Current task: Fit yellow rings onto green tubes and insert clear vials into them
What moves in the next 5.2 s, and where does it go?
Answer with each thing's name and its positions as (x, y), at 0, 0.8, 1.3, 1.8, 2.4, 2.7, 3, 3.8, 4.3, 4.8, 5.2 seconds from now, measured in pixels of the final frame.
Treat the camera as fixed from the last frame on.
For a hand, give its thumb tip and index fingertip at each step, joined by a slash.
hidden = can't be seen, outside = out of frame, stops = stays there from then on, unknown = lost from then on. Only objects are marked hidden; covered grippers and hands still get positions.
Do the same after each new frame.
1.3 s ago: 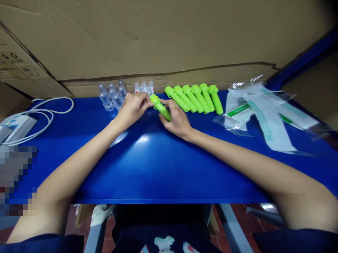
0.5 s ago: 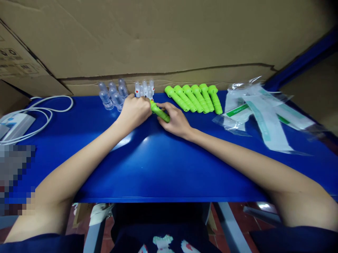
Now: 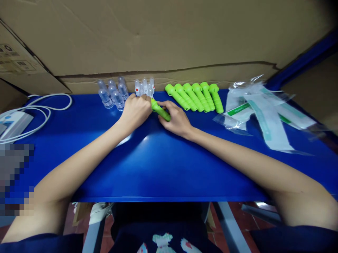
green tube: (160, 110) (160, 111) (161, 111) (160, 111) (160, 111) (160, 111) (162, 106) stops
yellow ring: (153, 102) (150, 102) (153, 102) (152, 103) (153, 103) (153, 104) (154, 97) (158, 97) (161, 97) (157, 98) (155, 101)
left hand: (147, 105)/(147, 105) (146, 105)/(143, 105) (145, 105)/(147, 107) (148, 106)/(147, 107) (149, 108)/(146, 112) (149, 108)/(146, 112) (151, 96)/(147, 107) (158, 96)/(157, 99) (163, 97)/(159, 105) (155, 93)/(157, 98) (158, 108)/(155, 97)
right hand: (161, 117)/(156, 105) (160, 117)/(155, 105) (160, 117)/(154, 105) (161, 116)/(156, 105) (160, 116)/(156, 107) (159, 116)/(156, 107) (159, 111)/(159, 97) (160, 111)/(158, 98) (162, 111)/(160, 98) (160, 112)/(158, 99) (161, 110)/(159, 103)

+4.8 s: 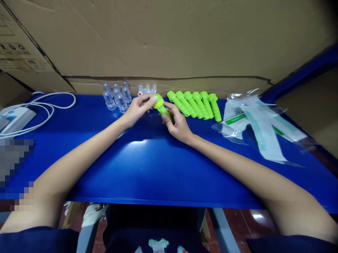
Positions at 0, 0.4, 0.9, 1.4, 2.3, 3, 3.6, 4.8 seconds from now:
yellow ring: (160, 103) (157, 106) (155, 109) (156, 109) (160, 104) (155, 109) (156, 111) (152, 112)
left hand: (159, 98)/(159, 103) (160, 113)/(158, 102) (154, 109)/(156, 105) (158, 112)/(156, 98) (162, 111)/(159, 99) (159, 112)/(157, 107) (158, 117)/(157, 109) (153, 118)/(150, 108)
right hand: (161, 116)/(160, 104) (163, 115)/(161, 108) (162, 116)/(160, 109) (163, 115)/(160, 109) (167, 112)/(161, 106) (163, 116)/(156, 111) (163, 117)/(157, 113) (160, 118)/(156, 111)

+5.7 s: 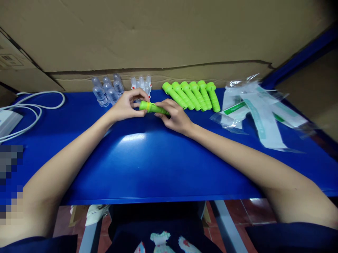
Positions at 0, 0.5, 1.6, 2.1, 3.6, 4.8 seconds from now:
yellow ring: (148, 107) (152, 104) (155, 103) (152, 107) (155, 110) (152, 107)
left hand: (148, 115)/(147, 103) (152, 112)/(151, 99) (151, 110)/(156, 98) (147, 114)/(155, 102) (154, 112)/(150, 110) (150, 112)/(147, 107)
right hand: (156, 114)/(152, 106) (159, 110)/(152, 109) (161, 103)/(160, 112) (159, 103)/(164, 116) (160, 104)/(159, 109) (159, 111)/(153, 106)

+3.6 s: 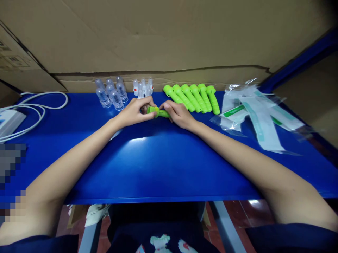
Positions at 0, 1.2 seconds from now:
right hand: (162, 106)/(160, 111) (160, 113)/(154, 107)

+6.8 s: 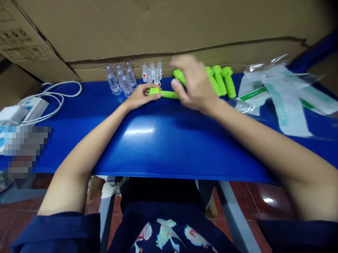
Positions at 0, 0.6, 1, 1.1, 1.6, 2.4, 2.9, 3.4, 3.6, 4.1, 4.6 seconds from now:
green tube: (168, 94) (166, 95) (167, 95) (167, 94) (166, 94) (167, 93) (167, 94) (168, 96) (168, 96) (167, 96) (187, 76)
yellow ring: (157, 92) (157, 93) (157, 93) (157, 92) (157, 93) (159, 90) (160, 91) (160, 94) (159, 94) (160, 94) (184, 67)
left hand: (163, 97)/(160, 92) (163, 89)/(158, 98) (157, 91)/(158, 94) (158, 93)/(158, 94) (157, 89)/(154, 100) (166, 94)/(158, 98) (166, 98)/(158, 100) (163, 103)/(157, 94) (163, 103)/(157, 95) (164, 101)/(157, 94) (157, 86)/(155, 93)

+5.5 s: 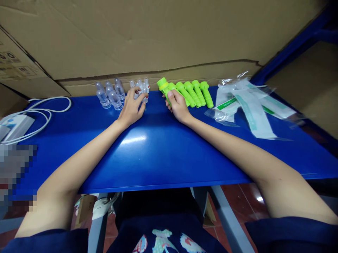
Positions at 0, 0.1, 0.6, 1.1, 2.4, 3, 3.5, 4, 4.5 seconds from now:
green tube: (167, 93) (167, 93) (166, 94) (166, 95) (166, 96) (164, 98) stops
yellow ring: (164, 86) (164, 86) (163, 87) (162, 88) (161, 90) (159, 96) (157, 97) (158, 98) (158, 100)
small clear vial with red dot: (145, 94) (145, 94) (145, 94) (144, 101) (141, 102) (136, 96) (137, 96) (140, 97) (144, 100)
left hand: (144, 103)/(147, 95) (146, 103)/(149, 93) (146, 105)/(149, 95) (147, 107)/(148, 101) (150, 105)/(143, 97) (143, 95)/(139, 92) (144, 97)/(138, 93) (148, 101)/(143, 94) (155, 108)/(149, 97)
right hand: (169, 91)/(164, 100) (169, 91)/(164, 100) (168, 91)/(163, 100) (168, 91)/(164, 101) (166, 92)/(164, 103) (162, 99)/(160, 98) (160, 102)/(159, 97) (160, 100)/(159, 95) (159, 104)/(158, 97)

